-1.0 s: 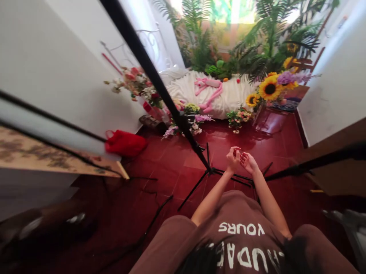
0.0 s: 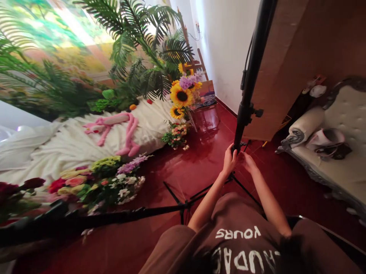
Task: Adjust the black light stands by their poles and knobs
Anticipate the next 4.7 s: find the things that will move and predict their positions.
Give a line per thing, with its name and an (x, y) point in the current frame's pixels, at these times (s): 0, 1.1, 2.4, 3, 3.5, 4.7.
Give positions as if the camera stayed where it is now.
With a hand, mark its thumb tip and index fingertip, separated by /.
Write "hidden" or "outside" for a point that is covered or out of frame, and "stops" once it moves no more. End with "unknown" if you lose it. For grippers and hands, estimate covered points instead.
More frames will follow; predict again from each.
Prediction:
black tripod light stand with lamp head: (245, 111) (245, 112) (242, 112) (242, 113) (242, 113) (241, 123)
right hand: (240, 152)/(240, 153) (243, 140)/(244, 144) (247, 141)/(244, 141) (246, 144)/(243, 137) (241, 134)/(244, 118) (237, 148)/(239, 141)

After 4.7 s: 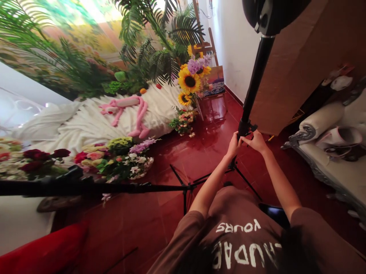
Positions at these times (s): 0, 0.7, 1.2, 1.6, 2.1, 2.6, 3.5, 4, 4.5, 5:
black tripod light stand: (71, 187) (71, 187) (71, 187) (71, 187) (71, 187) (71, 187) (71, 187) (71, 187) (65, 183) (70, 182)
black tripod light stand with lamp head: (247, 110) (247, 110) (247, 111) (247, 112) (247, 111) (247, 112) (228, 147) stops
left hand: (242, 137)/(241, 133) (243, 137)/(241, 134) (243, 137)/(241, 134) (243, 137)/(241, 134) (243, 138)/(241, 134) (242, 139)/(240, 134) (136, 185)/(143, 181) (117, 198)/(114, 198) (119, 194)/(127, 186) (121, 190)/(128, 186)
right hand: (240, 137)/(243, 130) (246, 131)/(245, 130) (249, 130)/(248, 129) (252, 126)/(247, 127) (249, 132)/(252, 132) unknown

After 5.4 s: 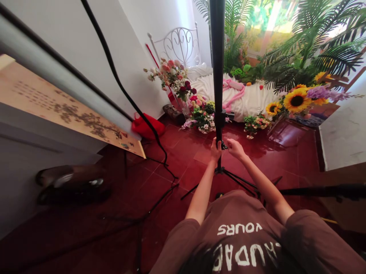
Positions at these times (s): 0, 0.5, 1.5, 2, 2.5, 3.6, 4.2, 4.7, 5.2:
black tripod light stand: (218, 117) (220, 111) (219, 123) (219, 125) (219, 126) (211, 131) stops
black tripod light stand with lamp head: (326, 192) (326, 192) (326, 192) (326, 192) (326, 192) (326, 192) outside outside outside
left hand: (220, 140)/(220, 139) (220, 141)/(220, 138) (220, 141)/(220, 139) (220, 140)/(220, 139) (221, 140)/(220, 137) (267, 166)/(268, 168) (331, 191)/(333, 187) (332, 194)/(332, 189) (332, 194)/(332, 189)
right hand: (228, 146)/(228, 145) (211, 119)/(215, 117) (222, 147)/(223, 142) (225, 145)/(227, 145) (226, 147)/(228, 145) (285, 178)/(285, 178) (344, 210)/(348, 208) (341, 202)/(341, 195) (343, 201)/(338, 194)

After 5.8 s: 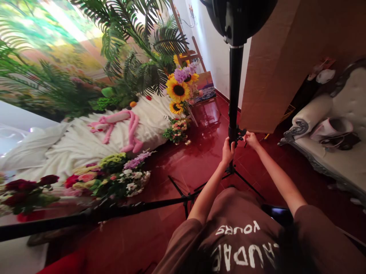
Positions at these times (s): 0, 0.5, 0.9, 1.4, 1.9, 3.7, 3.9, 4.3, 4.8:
black tripod light stand with lamp head: (233, 111) (233, 114) (233, 112) (235, 105) (236, 105) (237, 104) (227, 146) stops
left hand: (233, 142)/(232, 137) (233, 142)/(232, 137) (233, 142)/(230, 135) (233, 142)/(231, 137) (233, 143)/(232, 137) (233, 144)/(231, 138) (222, 150)/(224, 151) (179, 167)/(185, 166) (134, 208)/(142, 206)

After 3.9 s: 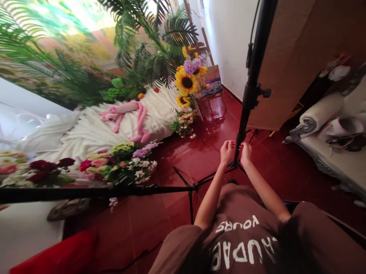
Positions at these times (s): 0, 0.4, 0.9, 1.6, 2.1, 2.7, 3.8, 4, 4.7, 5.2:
black tripod light stand: (117, 191) (117, 191) (117, 191) (105, 187) (104, 189) (84, 191) (58, 190) (60, 190) (62, 189) (66, 192)
left hand: (231, 140)/(233, 142) (190, 154)/(195, 154) (148, 188)/(155, 187) (129, 193)/(131, 187) (129, 193)/(132, 188) (111, 198)/(117, 191) (81, 202)/(98, 190) (81, 202)/(100, 189) (115, 190)/(118, 185) (165, 188)/(155, 188)

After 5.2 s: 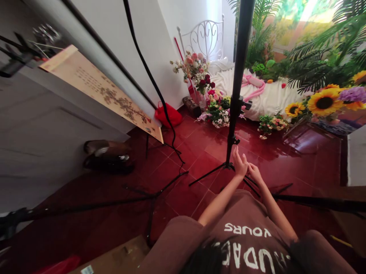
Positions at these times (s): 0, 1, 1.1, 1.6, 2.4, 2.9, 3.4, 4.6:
black tripod light stand with lamp head: (332, 204) (332, 204) outside outside outside outside outside outside
left hand: (243, 154)/(240, 147) (331, 199)/(333, 195) (343, 205)/(345, 200) (349, 208)/(352, 204) stops
right hand: (247, 163)/(246, 168) (345, 232)/(335, 227) (348, 235)/(336, 229) (358, 217)/(340, 213) outside/(360, 218) outside/(351, 214) (365, 216)/(357, 214) outside/(365, 216)

